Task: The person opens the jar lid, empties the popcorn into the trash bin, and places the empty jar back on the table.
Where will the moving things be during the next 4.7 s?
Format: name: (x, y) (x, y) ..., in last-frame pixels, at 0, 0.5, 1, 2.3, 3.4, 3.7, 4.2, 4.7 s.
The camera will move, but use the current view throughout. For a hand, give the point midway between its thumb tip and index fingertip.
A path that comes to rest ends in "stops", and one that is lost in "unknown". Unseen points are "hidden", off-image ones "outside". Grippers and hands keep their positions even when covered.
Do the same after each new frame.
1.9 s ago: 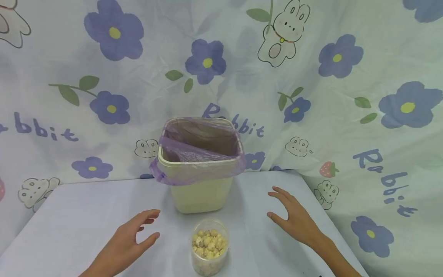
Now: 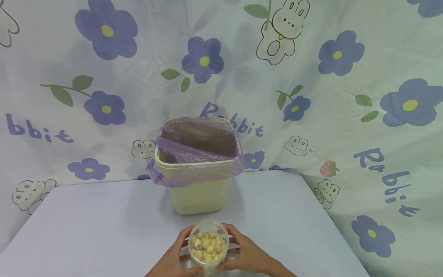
clear plastic jar: (209, 251) (211, 243) (217, 233) (220, 222) (221, 230) (219, 223) (222, 223) (224, 231)
clear round jar lid: (209, 242) (211, 234) (217, 221) (221, 211) (222, 220) (220, 213) (223, 213) (226, 221)
yellow popcorn: (209, 248) (211, 240) (217, 230) (220, 221) (220, 229) (218, 222) (222, 220) (223, 231)
left hand: (192, 245) (195, 239) (201, 228) (210, 219) (212, 229) (210, 222) (212, 221) (214, 230)
right hand: (210, 245) (213, 239) (219, 228) (219, 214) (215, 220) (219, 217) (216, 214) (220, 219)

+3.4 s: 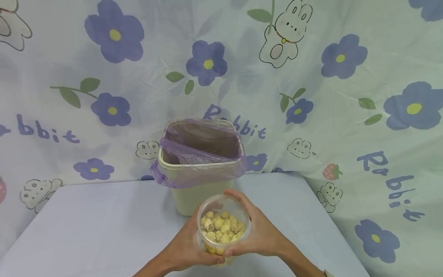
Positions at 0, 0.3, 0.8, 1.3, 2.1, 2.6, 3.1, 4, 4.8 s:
clear plastic jar: (223, 230) (221, 224) (224, 223) (226, 232) (225, 221) (227, 232) (227, 222) (228, 226) (226, 226)
clear round jar lid: (224, 220) (222, 213) (225, 213) (227, 222) (226, 210) (229, 222) (229, 212) (230, 216) (228, 217)
yellow popcorn: (222, 229) (220, 222) (224, 221) (225, 231) (225, 218) (227, 231) (227, 221) (228, 226) (226, 227)
left hand: (214, 229) (212, 222) (214, 222) (216, 231) (215, 219) (217, 230) (217, 220) (219, 225) (217, 228)
right hand: (217, 221) (221, 218) (218, 214) (222, 219) (220, 212) (224, 221) (223, 216) (228, 216) (223, 218)

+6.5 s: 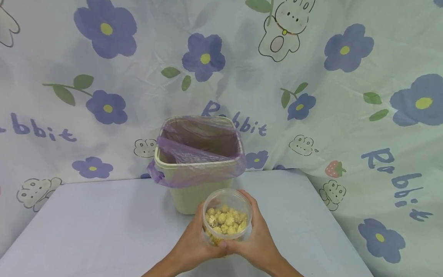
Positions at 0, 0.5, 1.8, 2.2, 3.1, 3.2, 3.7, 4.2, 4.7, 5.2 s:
clear plastic jar: (226, 223) (227, 233) (226, 228) (227, 224) (226, 228) (226, 226) (227, 230) (226, 234) (219, 232) (208, 228)
clear round jar lid: (228, 213) (230, 223) (228, 218) (229, 215) (228, 218) (228, 216) (229, 220) (242, 218) (264, 215) (276, 216)
yellow popcorn: (226, 222) (227, 233) (226, 228) (227, 223) (226, 228) (226, 226) (226, 231) (225, 235) (219, 232) (207, 228)
left hand: (215, 220) (217, 233) (217, 228) (218, 224) (216, 228) (217, 226) (217, 231) (217, 234) (210, 232) (199, 229)
right hand: (222, 215) (225, 222) (230, 215) (224, 215) (229, 215) (227, 215) (224, 220) (237, 214) (258, 212) (270, 215)

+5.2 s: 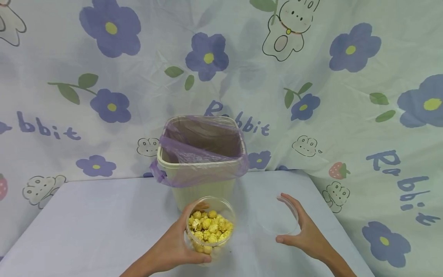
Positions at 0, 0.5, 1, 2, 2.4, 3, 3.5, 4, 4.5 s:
clear plastic jar: (210, 229) (200, 227) (192, 226) (168, 217) (158, 212) (145, 207) (142, 207) (135, 199) (126, 180)
clear round jar lid: (278, 217) (285, 235) (284, 244) stops
yellow popcorn: (209, 229) (199, 227) (192, 225) (166, 216) (157, 211) (143, 206) (141, 206) (133, 197) (124, 179)
left hand: (201, 229) (191, 227) (183, 226) (159, 216) (148, 211) (135, 206) (131, 206) (123, 198) (113, 178)
right hand: (272, 216) (279, 230) (278, 242) (281, 249) (280, 218) (267, 183) (248, 159) (230, 138) (224, 134)

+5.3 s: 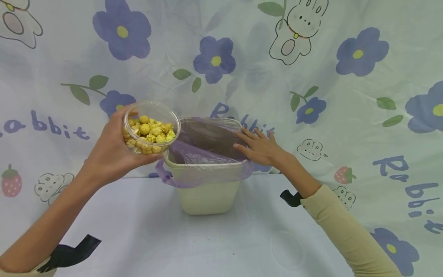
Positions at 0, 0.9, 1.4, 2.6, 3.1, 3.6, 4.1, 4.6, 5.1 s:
clear plastic jar: (150, 132) (181, 116) (190, 119) (193, 125) stops
yellow popcorn: (150, 133) (178, 120) (190, 123) (199, 131) (201, 131) (200, 134) (197, 133) (197, 134) (203, 135)
left hand: (140, 132) (167, 115) (182, 119) (192, 126) (192, 127) (191, 128) (189, 125) stops

